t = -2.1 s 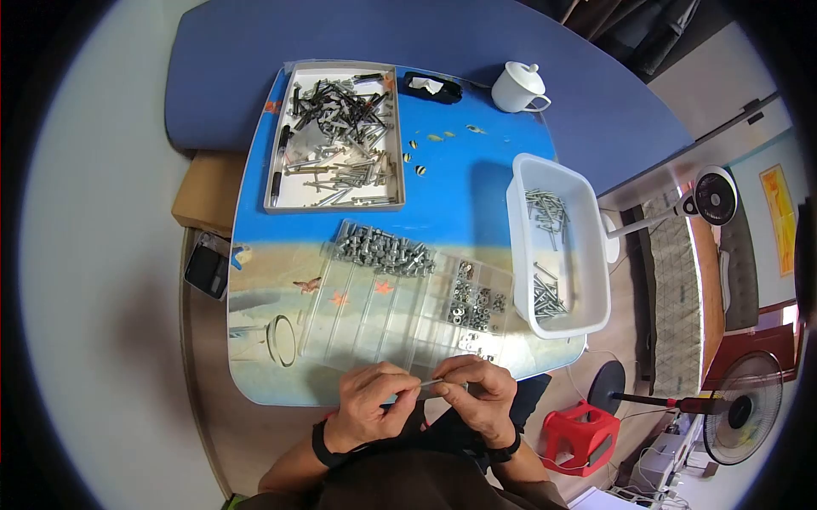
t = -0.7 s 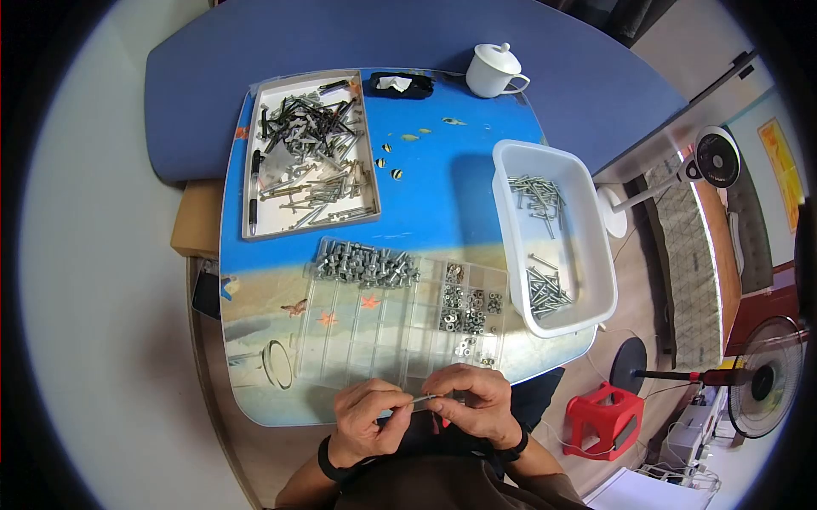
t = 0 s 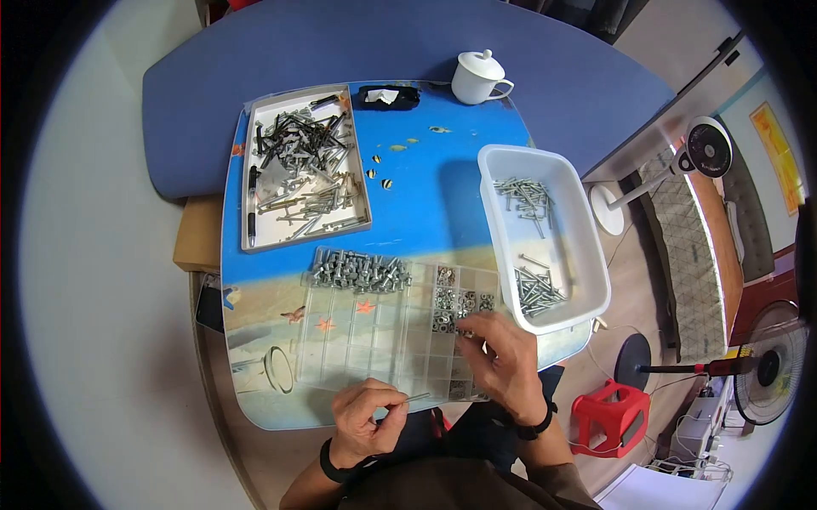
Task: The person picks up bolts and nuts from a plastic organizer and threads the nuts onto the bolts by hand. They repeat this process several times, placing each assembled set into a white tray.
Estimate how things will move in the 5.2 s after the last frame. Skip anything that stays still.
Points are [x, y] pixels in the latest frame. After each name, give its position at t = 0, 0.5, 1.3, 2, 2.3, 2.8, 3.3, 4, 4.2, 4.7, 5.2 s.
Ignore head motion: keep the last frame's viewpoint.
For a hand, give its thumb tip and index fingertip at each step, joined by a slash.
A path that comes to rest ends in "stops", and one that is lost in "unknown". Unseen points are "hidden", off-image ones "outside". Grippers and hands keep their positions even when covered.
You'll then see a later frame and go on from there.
long silver bolt: [415, 398] [410, 391] [357, 386] [352, 390] [357, 387] [381, 379] [379, 383] [377, 384] [385, 390] [434, 421] [446, 429]
clear plastic compartment organizer: [401, 326] [400, 327] [370, 343] [365, 345] stops
small silver nut: hidden hidden hidden hidden hidden hidden hidden [425, 322] [430, 363] [447, 414] [453, 423]
left hand: [402, 401]/[400, 397] [400, 395]/[397, 393] [349, 395]/[344, 392] [346, 398]/[341, 395] [351, 397]/[345, 394] [372, 389]/[369, 388] [370, 392]/[364, 388] [368, 394]/[361, 390] [375, 398]/[368, 395] [422, 429]/[419, 426] [435, 436]/[430, 432]
right hand: [464, 344]/[462, 325] [487, 382]/[486, 372] [447, 410]/[446, 402] [443, 409]/[440, 404] [444, 408]/[442, 404] [465, 397]/[461, 387] [444, 328]/[443, 324] [436, 329]/[434, 323] [433, 368]/[436, 365] [452, 420]/[452, 413] [447, 430]/[442, 416]

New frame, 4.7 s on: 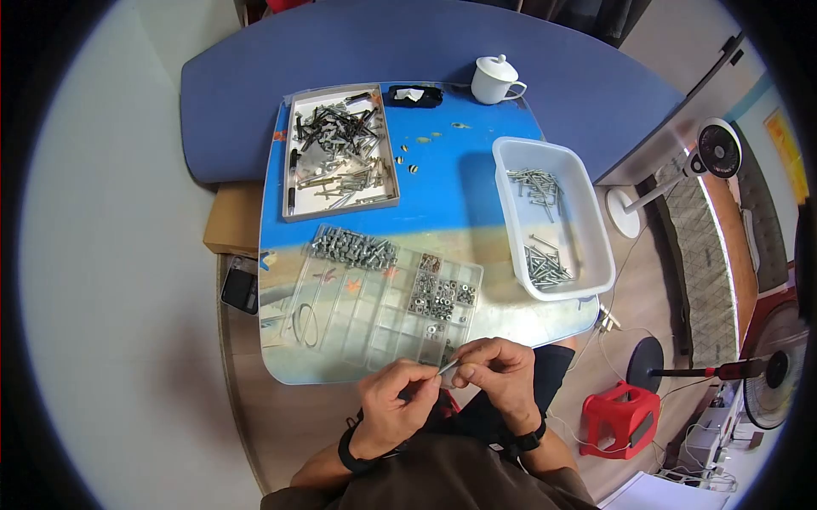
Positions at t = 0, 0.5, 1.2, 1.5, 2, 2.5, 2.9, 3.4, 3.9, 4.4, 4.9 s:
long silver bolt: [446, 368] [456, 381] [433, 366] [420, 359] [423, 359] [423, 359] [417, 366] [419, 366] [422, 361] [427, 355] [427, 353]
small silver nut: [458, 363] [464, 379] [470, 293] hidden hidden hidden hidden hidden hidden hidden hidden
left hand: [434, 377]/[431, 373] [445, 388]/[442, 384] [416, 365]/[418, 365] [404, 359]/[405, 359] [410, 362]/[407, 360] [408, 360]/[404, 358] [404, 365]/[401, 361] [407, 365]/[401, 359] [408, 364]/[404, 358] [415, 358]/[408, 356] [414, 358]/[409, 352]
right hand: [462, 370]/[463, 363] [457, 384]/[453, 371] [479, 302]/[477, 297] [468, 294]/[471, 293] [471, 293]/[474, 292] [474, 301]/[476, 292] [479, 323]/[477, 309] [476, 327]/[469, 310] [471, 317]/[468, 310] [472, 313]/[472, 311] [470, 319]/[474, 318]

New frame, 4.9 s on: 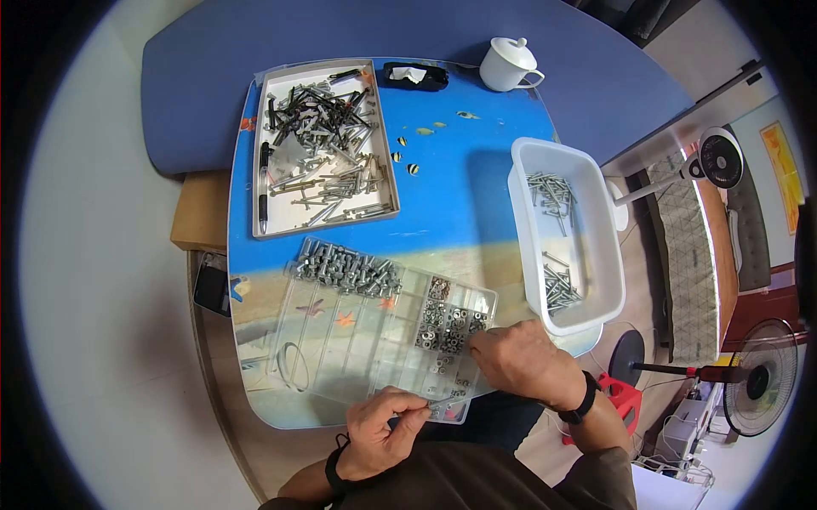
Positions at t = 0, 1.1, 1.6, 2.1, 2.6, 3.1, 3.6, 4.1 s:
long silver bolt: [439, 403] [447, 401] [445, 397] [437, 385] [443, 382] [438, 376] [439, 389] [439, 407]
small silver nut: hidden [472, 357] [499, 367] hidden hidden hidden hidden hidden
left hand: [426, 408]/[419, 403] [436, 407]/[427, 402] [435, 405]/[426, 400] [429, 395]/[424, 392] [432, 394]/[426, 387] [429, 390]/[422, 383] [425, 397]/[423, 396] [432, 409]/[419, 406]
right hand: [481, 355]/[486, 354] [479, 366]/[473, 355] [501, 369]/[505, 370] [505, 408]/[507, 403] [514, 437]/[509, 439] [493, 419]/[492, 420] [506, 410]/[510, 403] [489, 345]/[490, 331]

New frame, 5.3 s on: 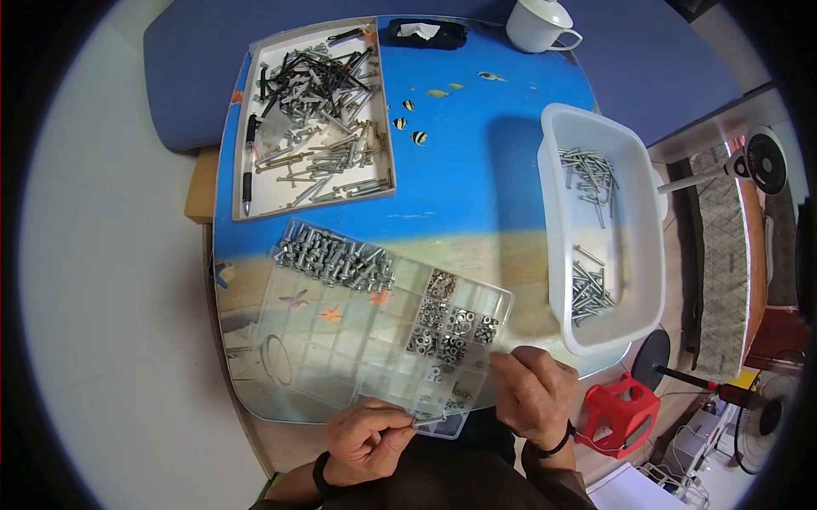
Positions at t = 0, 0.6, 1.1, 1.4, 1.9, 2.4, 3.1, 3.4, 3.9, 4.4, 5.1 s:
long silver bolt: [428, 421] [425, 425] [426, 422] [456, 440] [485, 475] [490, 463] [480, 454] [484, 464] [493, 470] [496, 468] [454, 450]
small silver nut: hidden hidden [466, 373] [475, 433] [502, 471] [505, 459] [493, 451] [497, 462] [502, 466] [499, 458] hidden
left hand: [413, 425]/[404, 418] [417, 430]/[405, 421] [414, 427]/[403, 419] [441, 449]/[432, 442] [468, 486]/[462, 481] [473, 475]/[466, 470] [467, 462]/[460, 461] [472, 470]/[463, 470] [468, 474]/[476, 476] [465, 478]/[474, 474] [431, 455]/[437, 456]
right hand: [505, 370]/[501, 354] [470, 377]/[455, 356] [467, 382]/[471, 374] [477, 436]/[481, 434] [506, 473]/[511, 469] [506, 460]/[510, 455] [493, 456]/[493, 445] [497, 467]/[498, 454] [508, 467]/[504, 455] [504, 448]/[498, 464] [489, 447]/[478, 452]

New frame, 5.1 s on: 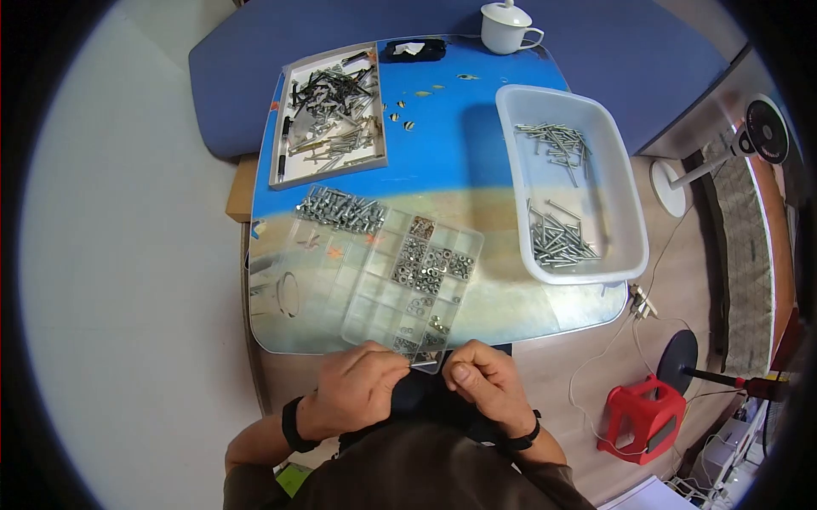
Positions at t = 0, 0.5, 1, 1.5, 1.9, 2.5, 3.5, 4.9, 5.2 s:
long silver bolt: [421, 365] [369, 330] [361, 344] [356, 341] [357, 338] [360, 331] stops
left hand: [401, 370]/[402, 364] [355, 331]/[349, 325] [352, 338]/[344, 333] [342, 337]/[338, 337] [343, 332]/[337, 333] [348, 330]/[343, 326] [347, 332]/[341, 328] [354, 328]/[344, 322] [355, 330]/[345, 324]
right hand: [456, 367]/[450, 380] [436, 303]/[430, 284] [432, 302]/[426, 276] [449, 326]/[431, 303] [452, 336]/[431, 315] [452, 334]/[432, 311] [444, 348]/[431, 312] [472, 291]/[466, 269] [475, 285]/[464, 260]

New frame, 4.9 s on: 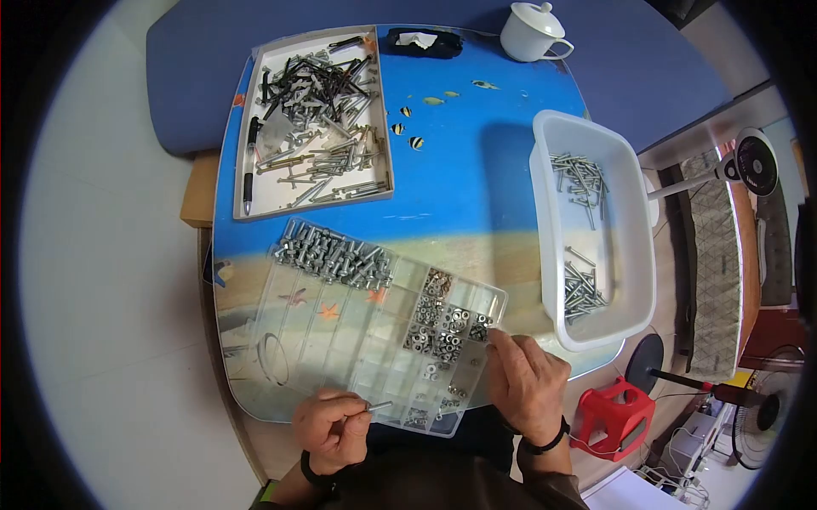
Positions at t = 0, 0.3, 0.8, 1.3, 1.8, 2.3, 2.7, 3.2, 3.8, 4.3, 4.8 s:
long silver bolt: [379, 405] [381, 407] [383, 408] [382, 406] [382, 405] [382, 408] [440, 460] [472, 496] [471, 489] [472, 487] [492, 484]
small silver nut: hidden hidden hidden hidden hidden [477, 370] [471, 457] [488, 490] [486, 491] [482, 489] [502, 480]
left hand: [368, 409]/[357, 405] [369, 411]/[358, 406] [371, 410]/[362, 404] [368, 409]/[359, 403] [370, 408]/[359, 403] [365, 409]/[358, 405] [422, 462]/[416, 461] [456, 501]/[449, 496] [453, 489]/[447, 491] [462, 489]/[456, 494] [477, 484]/[475, 489]
right hand: [494, 356]/[495, 339] [497, 348]/[489, 325] [498, 353]/[489, 334] [480, 385]/[472, 362] [467, 363]/[466, 340] [476, 376]/[484, 366] [467, 468]/[471, 447] [482, 496]/[482, 486] [476, 500]/[486, 486] [483, 495]/[488, 488] [494, 493]/[501, 477]

